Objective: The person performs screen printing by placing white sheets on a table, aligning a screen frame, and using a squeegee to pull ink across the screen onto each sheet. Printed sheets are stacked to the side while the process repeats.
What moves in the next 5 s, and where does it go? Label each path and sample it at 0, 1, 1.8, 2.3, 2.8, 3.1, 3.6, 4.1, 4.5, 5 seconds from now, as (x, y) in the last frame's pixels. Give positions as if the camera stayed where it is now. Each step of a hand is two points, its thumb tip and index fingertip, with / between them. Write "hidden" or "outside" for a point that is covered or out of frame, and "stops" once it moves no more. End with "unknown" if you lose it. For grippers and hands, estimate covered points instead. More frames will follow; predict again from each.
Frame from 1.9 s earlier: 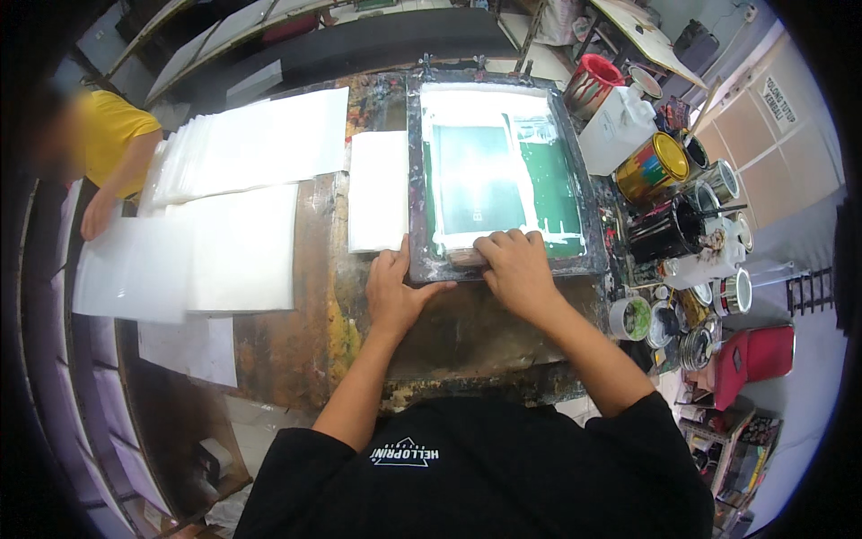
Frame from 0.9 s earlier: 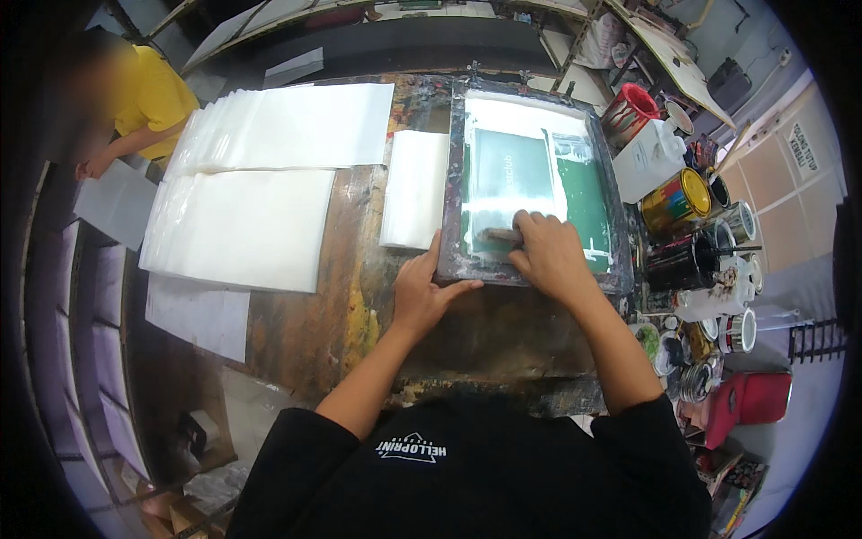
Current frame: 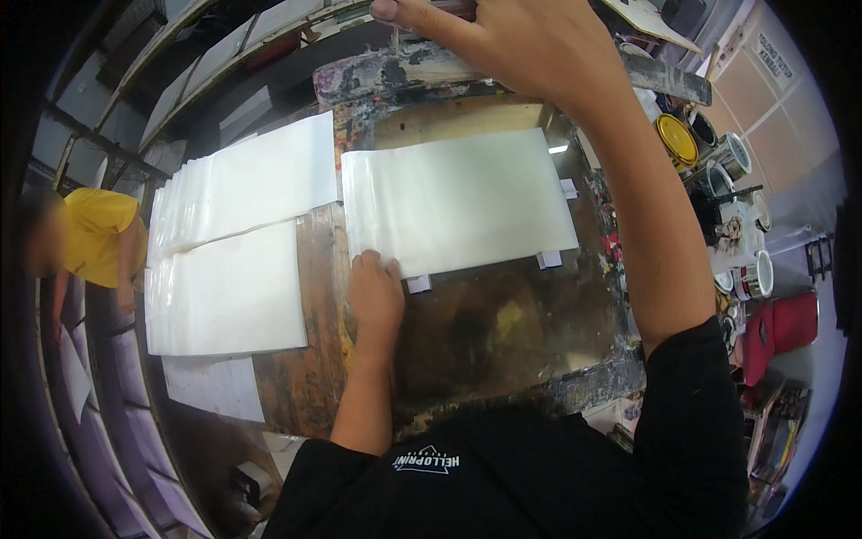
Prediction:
screen printing frame with green mesh: (498, 65) (514, 65) (518, 156) (494, 189) (496, 182) (497, 178) (508, 104) (510, 81) (508, 79) (494, 66)
small wooden squeegee: (451, 7) hidden (461, 148) (464, 217) (458, 140) (483, 250) (456, 38) (460, 16) (454, 9) hidden
white plastic sheet: (458, 202) (269, 219) (269, 219) (269, 219) (269, 219) (269, 219) hidden hidden hidden hidden
white plastic sheet: hidden (375, 218) (375, 218) (375, 218) (375, 218) (375, 218) (456, 205) (390, 200) (284, 241) (284, 241)
white plastic sheet: hidden hidden hidden hidden hidden hidden hidden (541, 199) (465, 207) (467, 199)
left hand: (391, 260)/(379, 261) (512, 252)/(499, 217) (438, 233)/(366, 174) (460, 314)/(407, 261) (461, 313)/(405, 257) (462, 294)/(400, 244) (392, 262)/(366, 241) (276, 248)/(249, 230) (499, 243)/(484, 207) (516, 247)/(503, 211)
right hand: (382, 17)/(496, 48) outside/(509, 36) (445, 164)/(481, 112) (482, 227)/(474, 209) (465, 153)/(464, 139) (482, 258)/(501, 229) (400, 56)/(492, 60) (392, 5)/(495, 43) (393, 17)/(495, 43) outside/(497, 27)

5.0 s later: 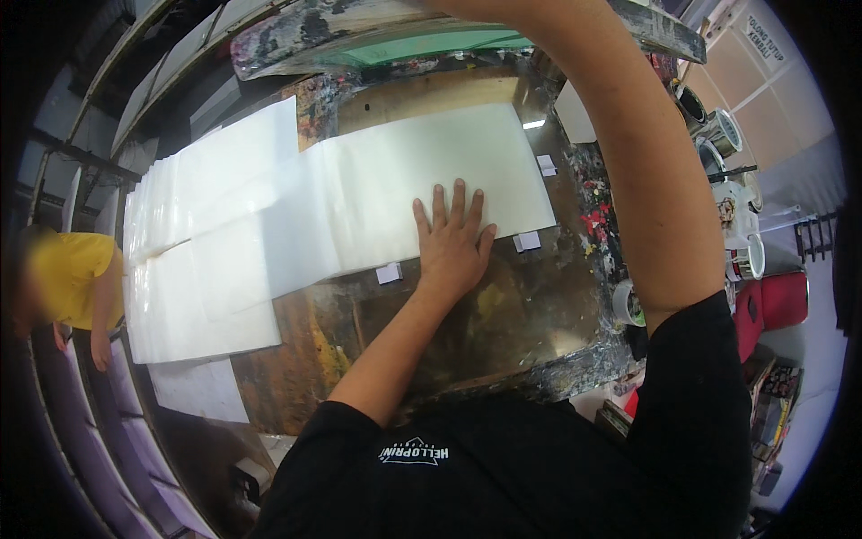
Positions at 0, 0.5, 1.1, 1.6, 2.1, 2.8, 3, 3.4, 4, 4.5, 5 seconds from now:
screen printing frame with green mesh: (451, 34) (457, 43) (448, 48) (452, 49) (472, 164) (458, 161) (466, 158) (461, 123) (435, 20) (471, 41) (468, 24)
small wooden squeegee: hidden hidden hidden hidden (457, 257) (428, 100) (447, 183) (438, 105) (427, 33) outside hidden
white plastic sheet: (434, 182) (439, 185) (433, 182) (344, 205) (344, 205) (344, 205) (344, 205) (344, 205) (418, 175) (229, 239) (229, 239)
left hand: (491, 228)/(476, 191) (503, 225)/(488, 187) (510, 225)/(494, 188) (472, 200)/(424, 160) (433, 291)/(376, 242) (441, 299)/(377, 244) (435, 291)/(373, 240) (443, 243)/(361, 186) (390, 233)/(332, 211) (451, 233)/(436, 194) (488, 214)/(477, 189)
right hand: outside outside/(450, 2) outside outside/(442, 10) (482, 261)/(463, 240) (440, 109)/(435, 95) (458, 190)/(459, 166) (390, 114)/(472, 89) outside/(458, 1) outside outside

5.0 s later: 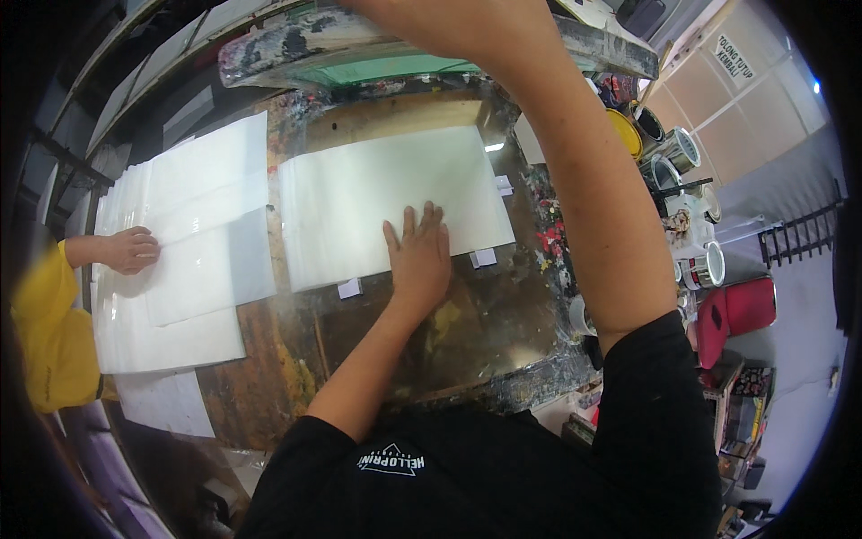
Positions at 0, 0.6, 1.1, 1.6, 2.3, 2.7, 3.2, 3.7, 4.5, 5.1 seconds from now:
screen printing frame with green mesh: (431, 51) (424, 48) (428, 173) (425, 187) (430, 181) (407, 112) (401, 67) (423, 85) (427, 61) (446, 138)
small wooden squeegee: hidden hidden (404, 219) (385, 151) (410, 248) (396, 67) (401, 7) (381, 20) (389, 78) (395, 117)
white plastic sheet: (397, 202) (391, 201) (301, 222) (301, 222) (301, 222) (381, 208) (369, 194) (197, 273) stops
white plastic sheet: hidden hidden hidden hidden hidden hidden hidden (392, 201) (394, 203) (306, 223)
left hand: (445, 232)/(435, 208) (456, 246)/(448, 213) (391, 287)/(333, 230) (396, 321)/(337, 267) (385, 289)/(324, 244) (402, 290)/(336, 250) (349, 241)/(297, 216) (420, 254)/(404, 214) (454, 246)/(449, 212) (365, 213)/(311, 164)
right hand: outside/(425, 5) outside/(422, 1) (425, 229)/(415, 197) (402, 163)/(395, 148) (403, 254)/(427, 218) (339, 83)/(434, 72) (325, 20)/(433, 48) (316, 28)/(420, 44) outside/(438, 27) (350, 133)/(422, 97)

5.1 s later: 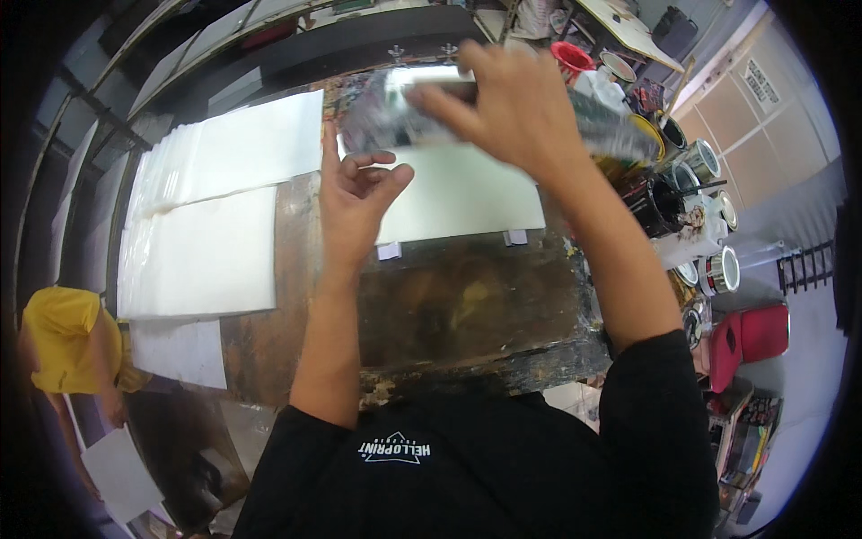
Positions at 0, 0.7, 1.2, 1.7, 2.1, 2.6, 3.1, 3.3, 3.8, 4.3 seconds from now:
screen printing frame with green mesh: (492, 115) (462, 166) (463, 159) (475, 108) (461, 52) (476, 65) (480, 69) (478, 59) stops
small wooden squeegee: (451, 94) (431, 149) (437, 154) (449, 90) (455, 5) (449, 12) (446, 13) (445, 10) (442, 4) (440, 2)
white plastic sheet: (458, 195) (458, 195) (458, 195) (458, 195) (432, 181) (300, 236) (285, 235) stops
left hand: (415, 177)/(368, 134) (430, 290)/(378, 235) (431, 283)/(376, 228) (398, 196)/(337, 150) (371, 225)/(351, 197) (277, 226)/(251, 209) (484, 220)/(472, 192) (473, 199)/(471, 186) (463, 204)/(458, 190) (521, 255)/(485, 192)
right hand: (414, 101)/(473, 82) (447, 160)/(441, 146) (450, 166)/(449, 148) (413, 102)/(474, 85) outside/(481, 31) (396, 9)/(468, 32) (395, 6)/(469, 31) outside/(476, 22) outside/(470, 23) outside/(470, 23)

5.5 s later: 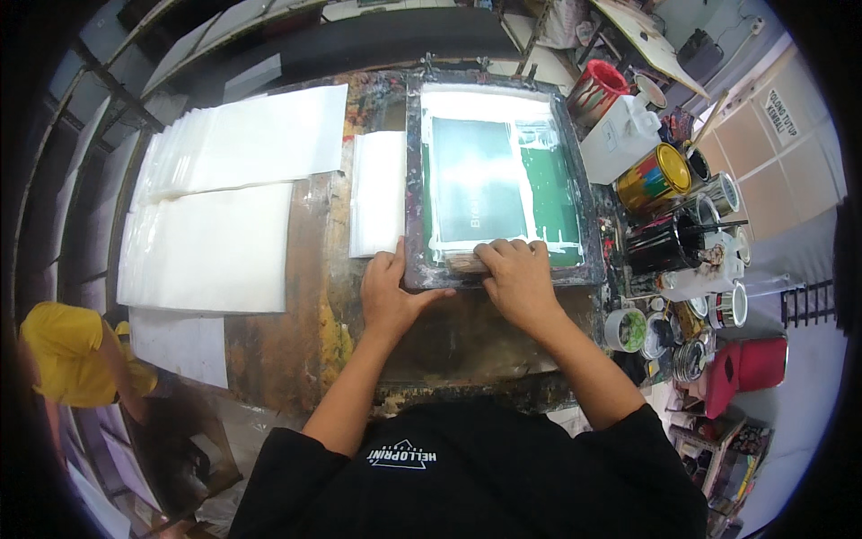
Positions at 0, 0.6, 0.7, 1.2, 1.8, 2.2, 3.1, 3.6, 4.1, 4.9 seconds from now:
screen printing frame with green mesh: (498, 178) (496, 179) (492, 176) (513, 157) (520, 64) (525, 83) (542, 70) (536, 62) (527, 149) (495, 179)
small wooden squeegee: (471, 261) (457, 102) (454, 119) (486, 202) (519, 17) (509, 35) hidden hidden (491, 144) (462, 119)
white plastic sheet: (379, 193) (379, 193) (379, 193) (379, 193) (460, 192) (288, 222) (262, 230) (262, 230) (262, 230) hidden
white plastic sheet: hidden hidden hidden hidden hidden (466, 195) (467, 186) (455, 196) (380, 193) (380, 193)
left hand: (449, 296)/(399, 239) (452, 303)/(399, 238) (449, 300)/(397, 237) (458, 240)/(390, 183) (462, 250)/(412, 206) (240, 265)/(207, 250) (501, 214)/(496, 194) (519, 246)/(508, 213) (469, 214)/(389, 148) (450, 302)/(401, 240)
right hand: (492, 276)/(482, 250) (464, 115)/(461, 99) (465, 134)/(463, 117) (466, 205)/(512, 184) (463, 5)/(535, 50) (462, 29)/(530, 56) outside/(539, 30) outside/(535, 32) (467, 149)/(506, 120) (474, 129)/(471, 118)

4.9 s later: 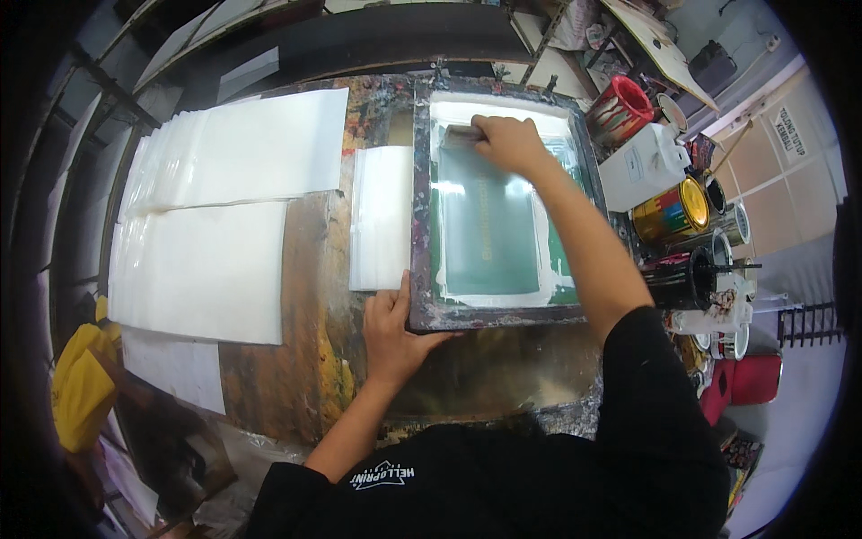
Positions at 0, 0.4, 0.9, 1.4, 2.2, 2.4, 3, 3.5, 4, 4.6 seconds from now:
screen printing frame with green mesh: (505, 205) (513, 205) (554, 193) (570, 114) (575, 125) (569, 127) (589, 112) (577, 103) (526, 198) (505, 202)
small wooden squeegee: (470, 133) (468, 179) (506, 197) (565, 37) (543, 47) (543, 45) hidden hidden (491, 226) (471, 164)
white plastic sheet: (381, 216) (381, 216) (381, 216) (472, 223) (241, 372) (241, 372) (241, 372) (241, 372) (241, 372) hidden
left hand: (454, 334)/(403, 270) (453, 330)/(399, 267) (474, 270)/(385, 195) (473, 307)/(417, 256) (501, 271)/(488, 226) (524, 267)/(513, 230) (540, 268)/(516, 224) (557, 303)/(527, 239) (475, 301)/(417, 223) (456, 337)/(405, 272)
right hand: (482, 145)/(480, 132) (479, 196)/(478, 175) (475, 203)/(539, 190) (492, 3)/(574, 77) (485, 31)/(557, 74) (489, 21)/(560, 74) outside/(571, 56) outside/(578, 57) (506, 246)/(509, 200) (485, 180)/(481, 158)

